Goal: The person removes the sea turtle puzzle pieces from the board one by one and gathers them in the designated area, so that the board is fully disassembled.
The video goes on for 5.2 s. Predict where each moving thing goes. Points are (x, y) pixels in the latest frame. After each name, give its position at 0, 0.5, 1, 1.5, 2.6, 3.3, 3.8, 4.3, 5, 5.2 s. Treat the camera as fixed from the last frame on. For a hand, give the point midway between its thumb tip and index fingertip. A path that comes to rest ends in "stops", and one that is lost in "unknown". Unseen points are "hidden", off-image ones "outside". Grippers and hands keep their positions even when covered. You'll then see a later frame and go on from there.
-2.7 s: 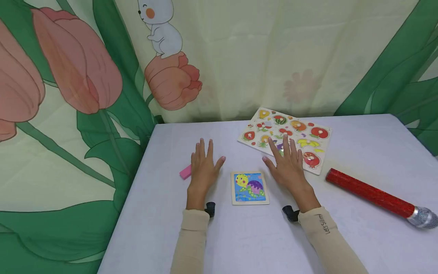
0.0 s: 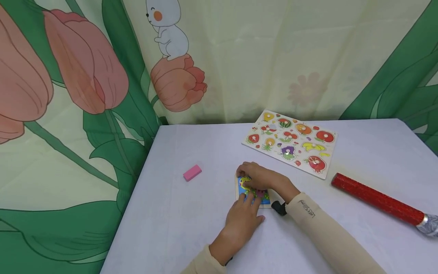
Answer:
puzzle corner piece with yellow turtle face: (244, 182) (244, 182) (259, 173) (274, 174) hidden hidden hidden (273, 174) stops
blue and yellow puzzle edge piece: (253, 182) (253, 182) (253, 182) (253, 182) (253, 182) (252, 180) (256, 178) (285, 172) stops
right hand: (242, 182) (243, 183) (260, 170) (274, 171) (258, 174) (250, 184) (261, 176) (288, 169) (288, 173) (286, 173)

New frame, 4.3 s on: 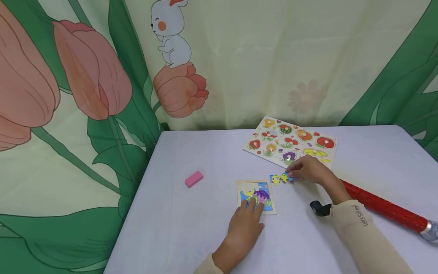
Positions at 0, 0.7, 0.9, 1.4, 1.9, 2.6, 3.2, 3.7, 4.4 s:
light blue puzzle corner piece: (264, 186) (264, 186) (264, 186) (264, 186) (265, 185) (297, 177) (300, 180) stops
right hand: (290, 175) (290, 178) (288, 178) (263, 192) (265, 190) (299, 174) (302, 178) (302, 179) (270, 186)

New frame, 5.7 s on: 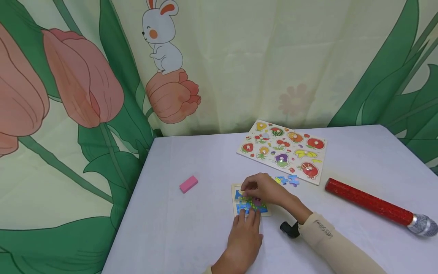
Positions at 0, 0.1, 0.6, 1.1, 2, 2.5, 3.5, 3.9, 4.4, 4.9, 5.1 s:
blue puzzle piece with turtle flipper: (241, 196) (245, 191) (274, 192) (273, 194) hidden hidden (273, 194) stops
purple and yellow puzzle center piece: (250, 200) (250, 200) (250, 200) (250, 200) (252, 199) (252, 196) (258, 191) (288, 190) (285, 193) stops
right hand: (246, 194) (251, 190) (278, 190) (276, 192) (254, 196) (252, 198) (262, 186) (289, 186) (288, 190) (285, 191) (274, 193)

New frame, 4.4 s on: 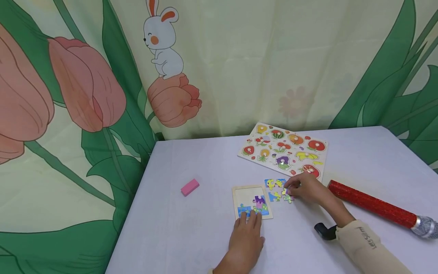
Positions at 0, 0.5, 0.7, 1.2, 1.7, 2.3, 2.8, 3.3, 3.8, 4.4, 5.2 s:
purple turtle shell puzzle piece: (260, 201) (260, 201) (260, 201) (260, 199) (281, 186) (301, 192) stops
right hand: (289, 192) (286, 193) (275, 195) (263, 201) (284, 188) (306, 191) (304, 193) (301, 192) (264, 202) (245, 211) (245, 207)

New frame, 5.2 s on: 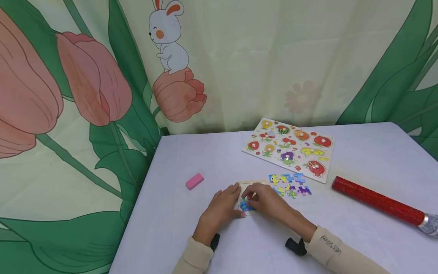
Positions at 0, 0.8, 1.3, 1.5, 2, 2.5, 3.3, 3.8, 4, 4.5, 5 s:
blue water puzzle corner piece: (246, 205) (285, 206) (284, 208) (284, 207) hidden hidden hidden hidden hidden (284, 208) (284, 208)
blue water puzzle edge piece: (256, 205) (256, 205) (256, 205) (256, 205) (256, 205) (254, 203) (253, 206) (253, 206) (254, 204) (269, 196) (296, 203)
right hand: (248, 202) (287, 202) (286, 204) (285, 205) (261, 204) (252, 208) (253, 205) (252, 205) (252, 201) (272, 195) (298, 200)

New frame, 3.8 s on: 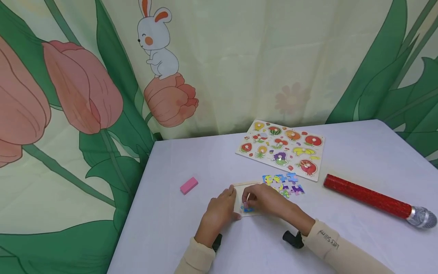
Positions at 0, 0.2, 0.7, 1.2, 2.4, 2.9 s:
blue water puzzle edge piece: (247, 208) (247, 205) (262, 197) (289, 202) hidden hidden
right hand: (247, 206) (246, 202) (265, 195) (291, 199) (261, 205) unknown

